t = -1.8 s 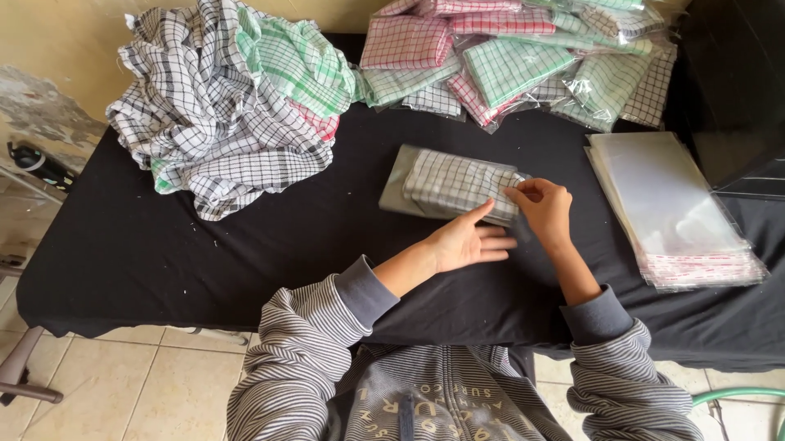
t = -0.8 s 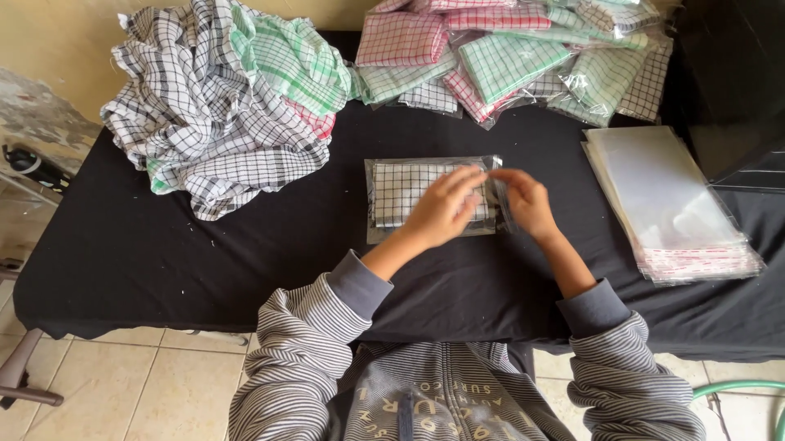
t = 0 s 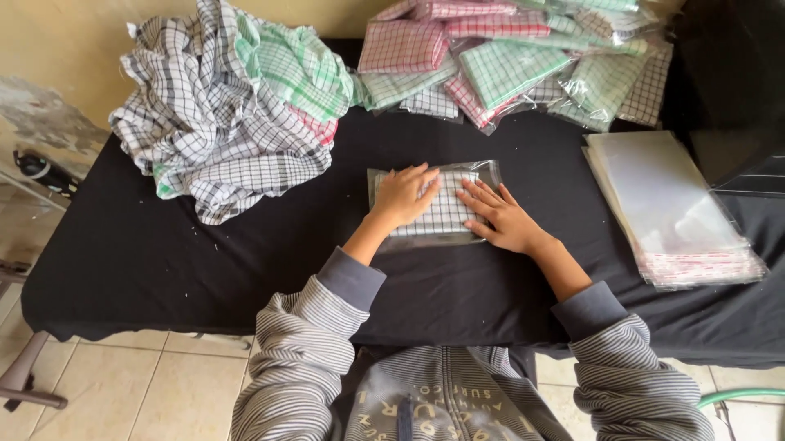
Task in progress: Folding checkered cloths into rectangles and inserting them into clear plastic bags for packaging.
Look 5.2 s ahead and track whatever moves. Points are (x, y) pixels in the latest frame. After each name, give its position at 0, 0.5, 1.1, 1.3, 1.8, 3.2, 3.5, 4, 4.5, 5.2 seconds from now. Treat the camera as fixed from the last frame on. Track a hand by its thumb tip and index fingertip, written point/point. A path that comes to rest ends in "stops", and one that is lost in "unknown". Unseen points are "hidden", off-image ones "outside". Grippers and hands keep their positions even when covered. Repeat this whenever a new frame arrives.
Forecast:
black-and-white checkered cloth in clear plastic bag: (437, 203) (437, 195) (480, 195) (506, 181) outside hidden hidden hidden hidden hidden
white cloth with black checks: hidden hidden hidden hidden hidden (328, 143) (380, 162) (403, 181) (399, 166) (425, 176)
heap of loose checkered cloths: (228, 113) (228, 113) (228, 113) (228, 113) (228, 113) (234, 93) (261, 90) (258, 95) (226, 102) (235, 99)
left hand: (440, 183)/(439, 170) (429, 183)/(424, 171) (399, 159)/(383, 141) (401, 168)/(383, 149) (401, 169)/(382, 147) (409, 148)/(418, 148) (454, 185)/(465, 178) (388, 152)/(376, 127) (287, 138)/(263, 151) (325, 154)/(296, 146)
right hand: (465, 227)/(456, 193) (485, 197)/(540, 156) (513, 188)/(518, 183) (539, 173)/(545, 171) outside/(571, 3) (470, 195)/(462, 182) (454, 212)/(464, 162) (460, 197)/(451, 186) (551, 189)/(540, 178) (544, 177)/(550, 162)

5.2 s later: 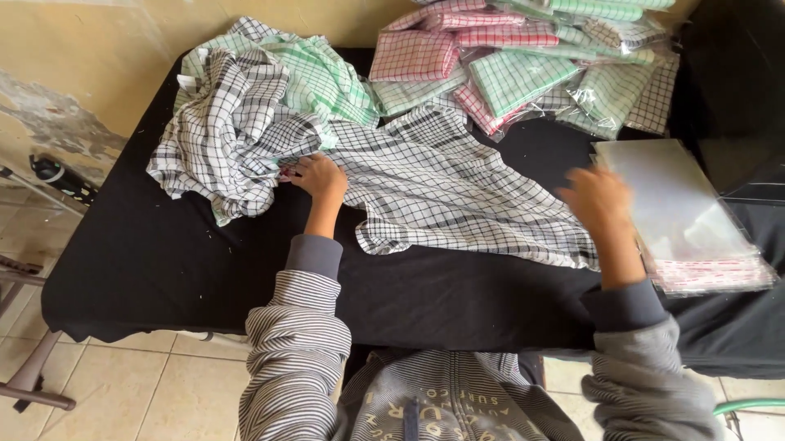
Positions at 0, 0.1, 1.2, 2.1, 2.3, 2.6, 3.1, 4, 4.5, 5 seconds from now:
white cloth with black checks: (442, 190) (440, 189) (471, 168) (476, 174) (477, 187) (475, 208) (472, 225) (484, 203) (488, 188) (487, 188)
left hand: (341, 167)/(312, 159) (343, 168)/(316, 160) (383, 164)/(367, 138) (386, 208)/(386, 178) (371, 232)/(384, 216) (346, 245)/(352, 239) (338, 280)/(348, 246) (387, 88)/(382, 77) (421, 254)/(447, 209) (351, 251)/(345, 248)
right hand: (563, 192)/(569, 177) (516, 185)/(516, 173) (560, 82)/(579, 52) (622, 223)/(615, 218) (621, 261)/(615, 253) (634, 303)/(621, 301) (647, 326)/(630, 324) (598, 111)/(597, 100) (549, 238)/(541, 208) (629, 306)/(607, 287)

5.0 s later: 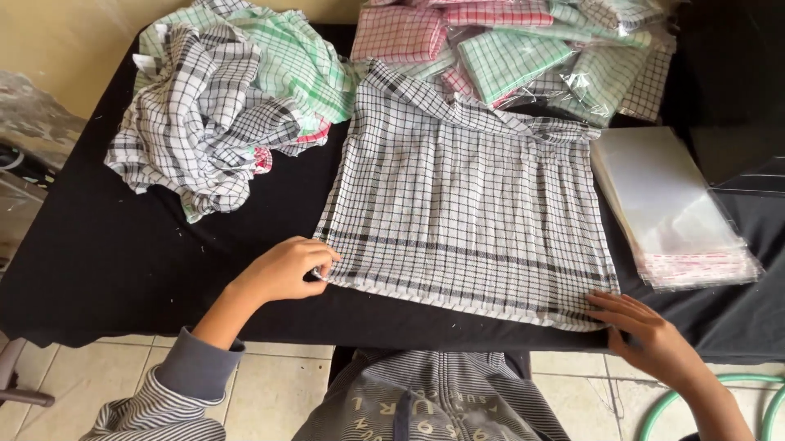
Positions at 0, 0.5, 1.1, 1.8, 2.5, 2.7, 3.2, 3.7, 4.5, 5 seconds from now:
white cloth with black checks: (466, 206) (469, 205) (471, 190) (467, 189) (464, 190) (468, 194) (482, 197) (476, 189) (468, 205) (468, 208)
left hand: (322, 279)/(315, 278) (312, 244)/(317, 245) (351, 165)/(344, 156) (437, 244)/(445, 218) (386, 106)/(384, 109) (412, 91)/(419, 88) (414, 133)/(418, 125) (400, 101)/(395, 77) (339, 213)/(334, 211) (340, 226)/(338, 219)
right hand: (609, 330)/(588, 312) (632, 302)/(624, 291) (595, 202)/(598, 200) (503, 237)/(497, 215) (543, 174)/(555, 154) (557, 157)/(559, 151) (573, 150)/(579, 134) (646, 149)/(629, 133) (623, 266)/(605, 265) (612, 216)/(584, 187)

